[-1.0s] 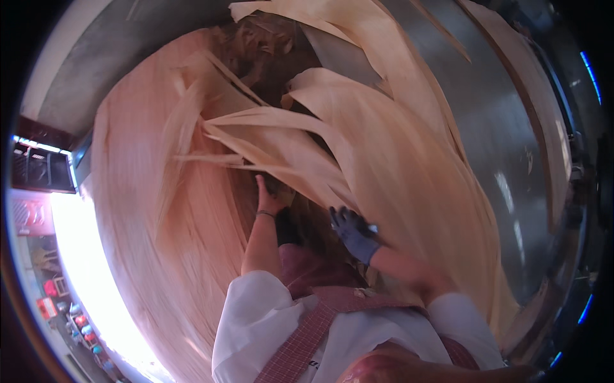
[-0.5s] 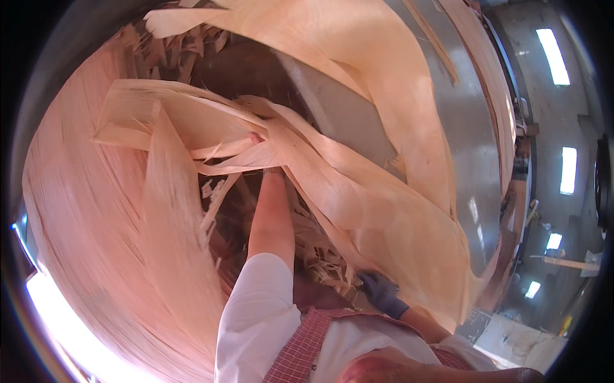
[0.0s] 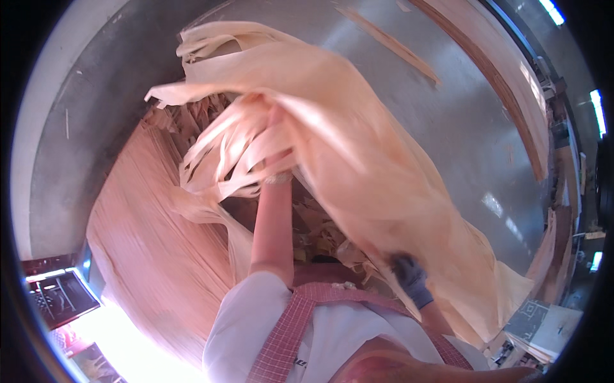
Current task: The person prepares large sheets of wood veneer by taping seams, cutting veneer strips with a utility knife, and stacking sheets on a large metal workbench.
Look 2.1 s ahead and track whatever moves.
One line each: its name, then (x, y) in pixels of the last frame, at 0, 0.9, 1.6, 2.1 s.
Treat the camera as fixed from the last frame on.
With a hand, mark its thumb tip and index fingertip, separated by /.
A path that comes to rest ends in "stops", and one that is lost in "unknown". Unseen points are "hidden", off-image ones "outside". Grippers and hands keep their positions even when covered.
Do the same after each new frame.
bundle of pale wood veneer strips: (350, 163) (345, 110) (410, 103) (429, 124)
left hand: (255, 127)/(279, 109) (202, 74)/(209, 77) (273, 46)/(272, 48) (281, 39)/(279, 38)
right hand: (397, 269)/(397, 258) (401, 224)/(388, 230) (445, 149)/(440, 158) (399, 126)/(396, 134)

